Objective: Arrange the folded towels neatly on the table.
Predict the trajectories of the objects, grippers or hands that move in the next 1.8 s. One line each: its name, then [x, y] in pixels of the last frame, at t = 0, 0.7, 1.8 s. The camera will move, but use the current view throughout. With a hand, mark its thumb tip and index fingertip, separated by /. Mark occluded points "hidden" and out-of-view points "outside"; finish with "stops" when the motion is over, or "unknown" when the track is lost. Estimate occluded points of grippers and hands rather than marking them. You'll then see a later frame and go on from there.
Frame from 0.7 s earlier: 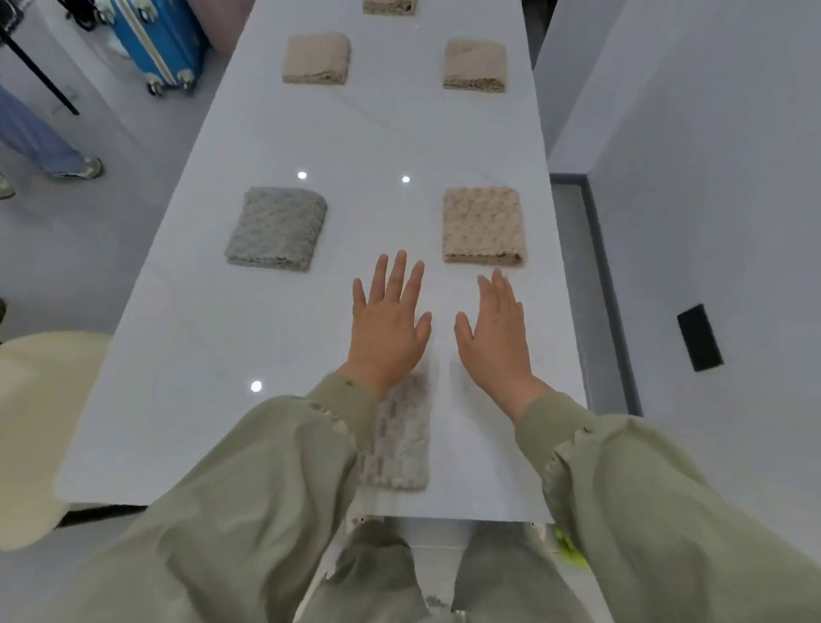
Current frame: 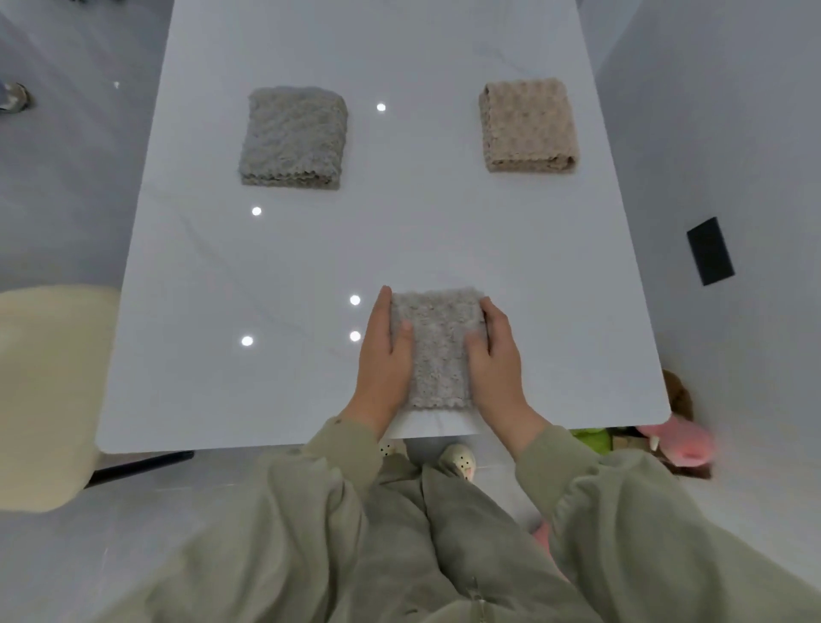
left hand: [407, 318]/[386, 287] [410, 317]/[405, 276] [468, 284]/[489, 280]
right hand: [470, 326]/[481, 296] [489, 323]/[506, 296] [472, 379]/[518, 397]

